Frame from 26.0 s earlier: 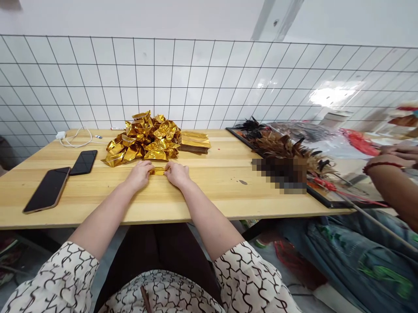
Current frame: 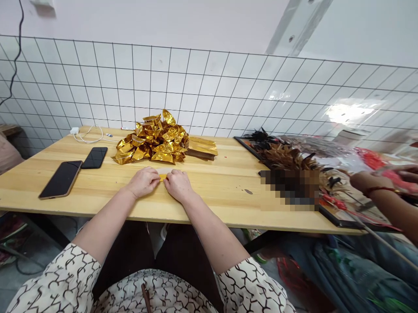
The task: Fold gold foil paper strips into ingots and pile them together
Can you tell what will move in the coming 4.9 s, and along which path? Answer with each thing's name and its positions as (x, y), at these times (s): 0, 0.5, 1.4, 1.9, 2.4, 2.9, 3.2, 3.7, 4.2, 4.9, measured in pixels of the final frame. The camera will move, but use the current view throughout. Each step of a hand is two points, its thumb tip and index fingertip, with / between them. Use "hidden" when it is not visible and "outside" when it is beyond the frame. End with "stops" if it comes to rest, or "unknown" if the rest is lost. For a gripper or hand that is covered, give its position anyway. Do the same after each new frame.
left hand: (157, 179)/(159, 184) (154, 179)/(158, 184) (167, 189)/(165, 176) (166, 189)/(163, 175) (164, 189)/(157, 176) (157, 188)/(151, 175) (156, 187)/(151, 175) (163, 187)/(163, 177) (168, 186)/(169, 176) (150, 182)/(151, 176)
right hand: (163, 179)/(166, 179) (164, 179)/(164, 181) (159, 179)/(157, 178) (155, 184)/(159, 173) (164, 184)/(168, 174) (167, 183)/(170, 174) (170, 182)/(172, 175) (170, 182)/(170, 176) (160, 178)/(160, 172) (156, 178)/(157, 180)

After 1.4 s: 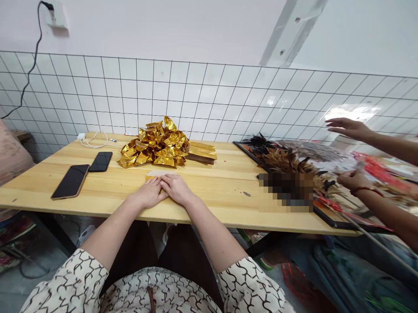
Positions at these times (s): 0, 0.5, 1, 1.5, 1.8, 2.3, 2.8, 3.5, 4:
left hand: (168, 192)/(166, 180) (168, 192)/(165, 179) (165, 192)/(159, 180) (159, 191)/(153, 179) (158, 190)/(153, 179) (165, 190)/(165, 181) (169, 189)/(171, 180) (152, 185)/(153, 180) (151, 182)/(154, 186)
right hand: (161, 182)/(159, 182) (158, 187)/(161, 177) (166, 187)/(170, 178) (168, 186)/(171, 178) (171, 185)/(173, 179) (171, 186)/(171, 180) (162, 182)/(162, 176) (158, 182)/(159, 184) (160, 183)/(160, 185)

